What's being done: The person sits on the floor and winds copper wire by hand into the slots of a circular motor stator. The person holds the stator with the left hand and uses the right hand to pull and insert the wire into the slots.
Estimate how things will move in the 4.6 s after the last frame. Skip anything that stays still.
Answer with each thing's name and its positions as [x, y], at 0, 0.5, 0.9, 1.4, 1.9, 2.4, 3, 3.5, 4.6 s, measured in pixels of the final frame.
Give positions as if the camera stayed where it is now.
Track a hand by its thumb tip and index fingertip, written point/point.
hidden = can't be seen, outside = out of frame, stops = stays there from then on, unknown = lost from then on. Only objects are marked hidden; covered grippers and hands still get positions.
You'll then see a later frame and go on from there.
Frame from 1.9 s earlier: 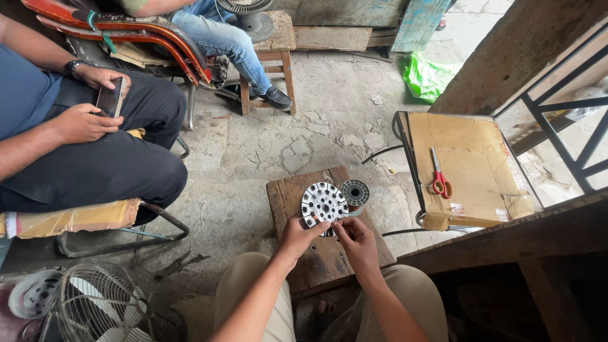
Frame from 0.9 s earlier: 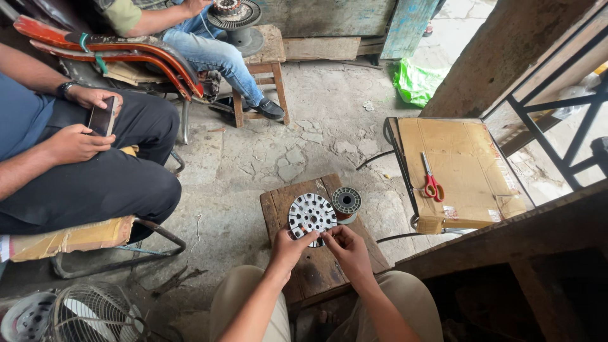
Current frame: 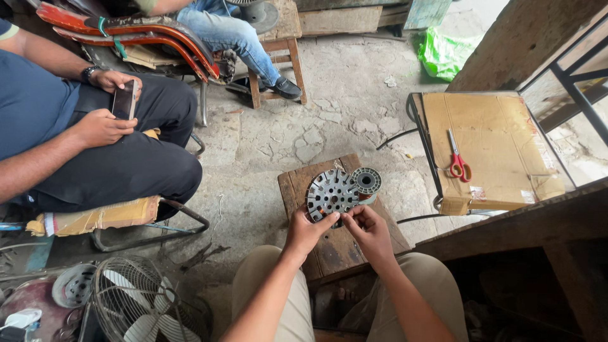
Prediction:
round slotted metal motor stator: [333, 197] [331, 197] [328, 194] [327, 193] [326, 191] [321, 190] [317, 189] [329, 193] [319, 188]
left hand: [335, 216]/[332, 212] [335, 214]/[332, 208] [326, 204]/[328, 201] [322, 201]/[325, 200] [328, 206]/[325, 201] [327, 209]/[323, 197] [322, 206]/[318, 196] [331, 208]/[330, 204] [318, 197]/[321, 200]
right hand: [346, 218]/[347, 220] [346, 216]/[347, 219] [344, 211]/[345, 215] [346, 211]/[345, 212] [341, 213]/[345, 212] [337, 215]/[341, 213] [333, 222]/[338, 221] [333, 219]/[342, 224] [328, 224]/[326, 219]

